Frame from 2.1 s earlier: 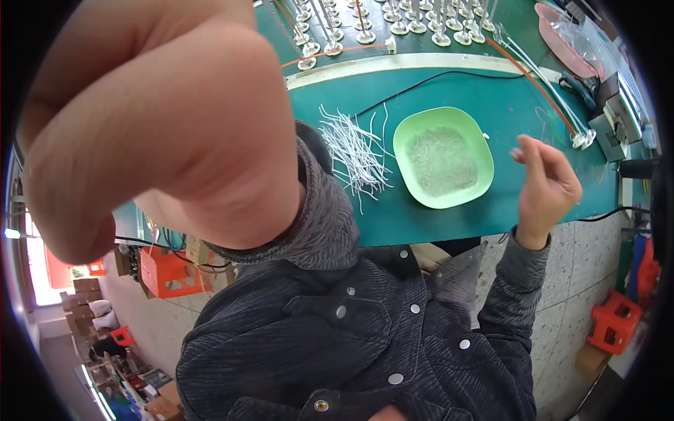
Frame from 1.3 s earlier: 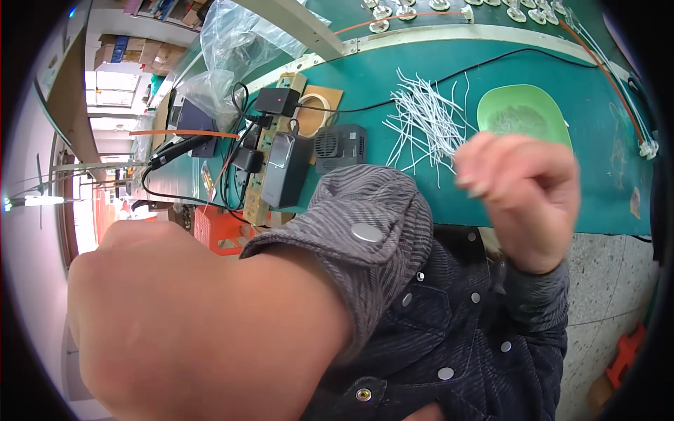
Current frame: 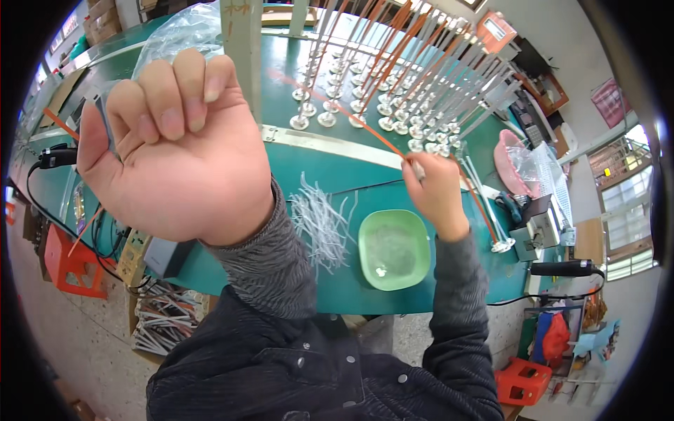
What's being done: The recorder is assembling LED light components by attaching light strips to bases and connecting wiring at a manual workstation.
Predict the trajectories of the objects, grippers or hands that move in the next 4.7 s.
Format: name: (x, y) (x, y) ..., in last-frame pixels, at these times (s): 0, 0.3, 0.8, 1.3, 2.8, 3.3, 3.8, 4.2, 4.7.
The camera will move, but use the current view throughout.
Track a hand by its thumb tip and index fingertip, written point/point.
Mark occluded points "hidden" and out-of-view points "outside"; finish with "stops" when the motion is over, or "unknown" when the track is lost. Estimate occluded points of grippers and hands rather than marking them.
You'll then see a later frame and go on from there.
LED strip with round white base: (360, 122) (526, 169) (529, 199) (541, 201) hidden hidden hidden (507, 207) (542, 222)
left hand: (92, 115)/(139, 146) (446, 75)/(471, 111) (513, 187)/(516, 235) (514, 190)/(524, 240) (496, 81)/(502, 83) unknown
right hand: (408, 163)/(410, 159) (480, 229)/(460, 226) (497, 276)/(519, 256) (474, 257)/(500, 249) (458, 260)/(457, 251) (404, 268)/(405, 260) (413, 260)/(410, 258) (486, 238)/(482, 234) (499, 256)/(498, 253)

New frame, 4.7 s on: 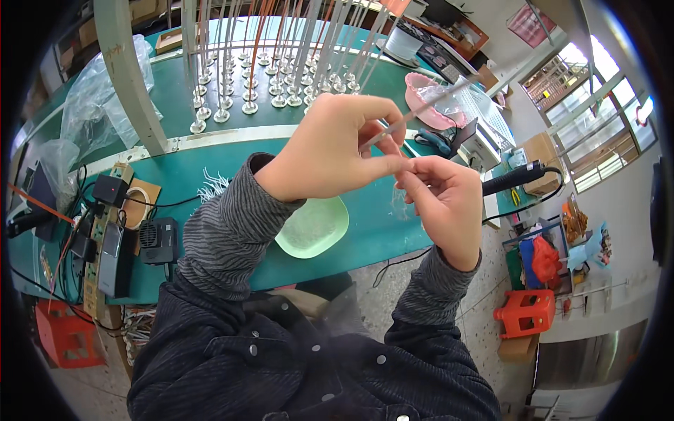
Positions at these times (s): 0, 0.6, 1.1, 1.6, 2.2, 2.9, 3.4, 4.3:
LED strip with round white base: (416, 113) (399, 97) (356, 84) (397, 110) (414, 121) (396, 173) (405, 159) (405, 159)
LED strip with round white base: hidden hidden hidden hidden hidden hidden (350, 65) (382, 91)
left hand: (397, 164)/(388, 145) (413, 160)/(391, 137) (353, 94)/(355, 104) (375, 97)/(374, 108) (394, 115)/(396, 134) (250, 26)/(286, 19) unknown
right hand: (400, 176)/(401, 173) (413, 174)/(411, 167) (372, 169)/(374, 165) (368, 169)/(373, 161) (371, 185)/(383, 180) (424, 199)/(428, 198) (320, 98)/(334, 97) (394, 178)/(405, 170)

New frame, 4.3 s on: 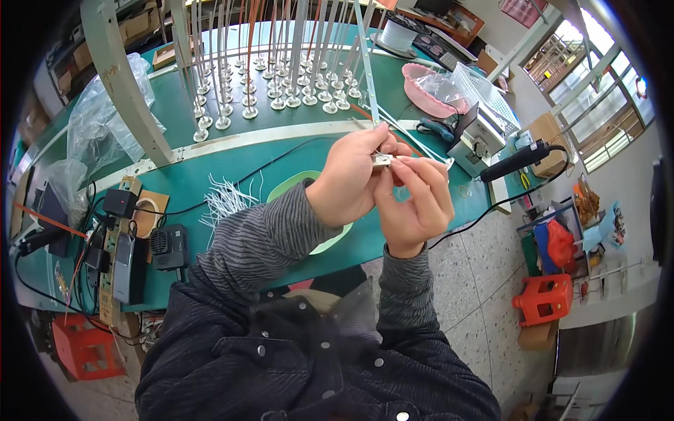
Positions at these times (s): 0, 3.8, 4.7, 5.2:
LED strip with round white base: (370, 82) hidden (317, 62) (315, 63)
right hand: (391, 167)/(400, 158) (329, 212)/(323, 207) (334, 133)/(342, 122) (339, 126)/(336, 116)

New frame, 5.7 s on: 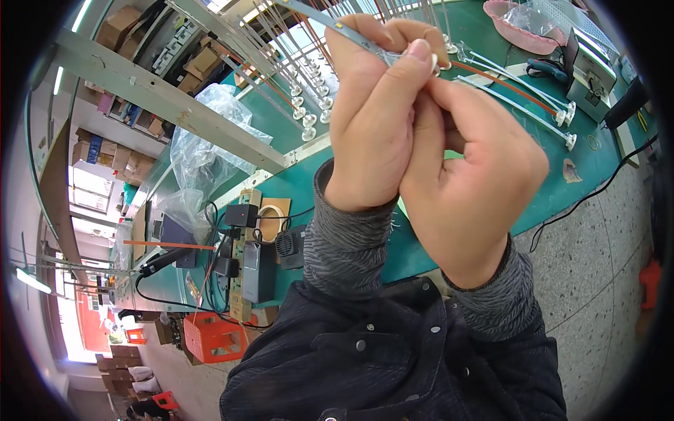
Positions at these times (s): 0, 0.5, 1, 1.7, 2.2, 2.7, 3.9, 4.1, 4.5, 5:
LED strip with round white base: (358, 38) (479, 62) (509, 126) (492, 101) (477, 83) stops
LED strip with round white base: hidden hidden hidden (446, 33) (457, 40) (430, 36) (482, 99) (489, 102) (490, 86) (504, 54)
left hand: (414, 52)/(387, 33) (534, 138)/(538, 141) (268, 53)/(305, 47) (162, 125)/(197, 88) (177, 115)/(223, 80) (224, 83)/(269, 55) (485, 85)/(543, 131) (485, 84)/(542, 137) (503, 95)/(554, 152) (538, 122)/(566, 145)
right hand: (430, 95)/(429, 82) (521, 165)/(538, 139) (545, 165)/(545, 146) (437, 50)/(447, 53) (418, 73)/(427, 57) (422, 51)/(427, 48) (499, 198)/(529, 165) (502, 200)/(525, 168) (503, 198)/(528, 174) (534, 179)/(531, 156)

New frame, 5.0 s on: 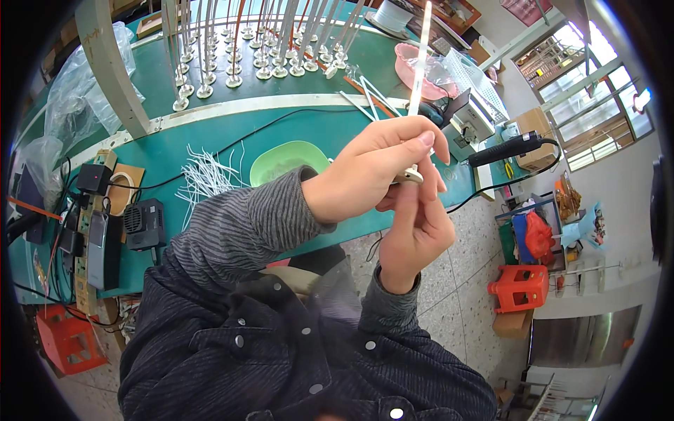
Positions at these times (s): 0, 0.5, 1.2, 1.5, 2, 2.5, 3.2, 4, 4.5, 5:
LED strip with round white base: (418, 84) (400, 99) outside outside outside (311, 2) outside (317, 27) (322, 41) (328, 44)
left hand: (429, 136)/(444, 160) (425, 155)/(424, 172) (278, 30)/(393, 104) (348, 20)/(354, 106) (389, 4)/(385, 68) (352, 14)/(348, 74) (360, 51)/(340, 94) (349, 70)/(376, 87) (366, 70)/(388, 82) (373, 85)/(385, 77)
right hand: (407, 181)/(407, 164) (402, 184)/(397, 193) (298, 211)/(296, 209) (308, 200)/(306, 195) (313, 208)/(308, 193) (294, 208)/(293, 196) (321, 172)/(319, 163) (321, 163)/(331, 150) (379, 140)/(382, 126) (378, 137)/(381, 127)

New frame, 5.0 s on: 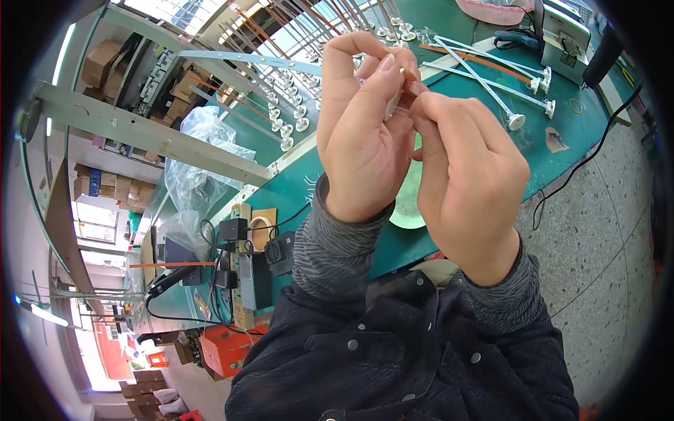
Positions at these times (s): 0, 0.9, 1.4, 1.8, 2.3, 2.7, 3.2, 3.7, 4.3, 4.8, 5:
LED strip with round white base: (295, 66) (288, 79) (282, 91) (280, 90) (298, 76) (387, 60) (395, 51) (401, 42) (571, 96) (489, 56) (452, 52)
left hand: (376, 65)/(383, 46) (397, 86)/(374, 45) (399, 91)/(371, 48) (400, 95)/(366, 45) (400, 79)/(390, 39) (404, 68)/(458, 65) (436, 86)/(487, 98) (449, 79)/(485, 94) (485, 236)/(512, 176) (238, 177)/(220, 100) (207, 172)/(203, 107)
right hand: (428, 114)/(421, 103) (422, 129)/(428, 101) (423, 135)/(433, 105) (425, 132)/(431, 108) (433, 121)/(434, 97) (463, 169)/(500, 107) (445, 174)/(467, 134) (455, 169)/(466, 128) (570, 128)/(549, 139) (508, 62)/(521, 60) (435, 33)/(445, 27)

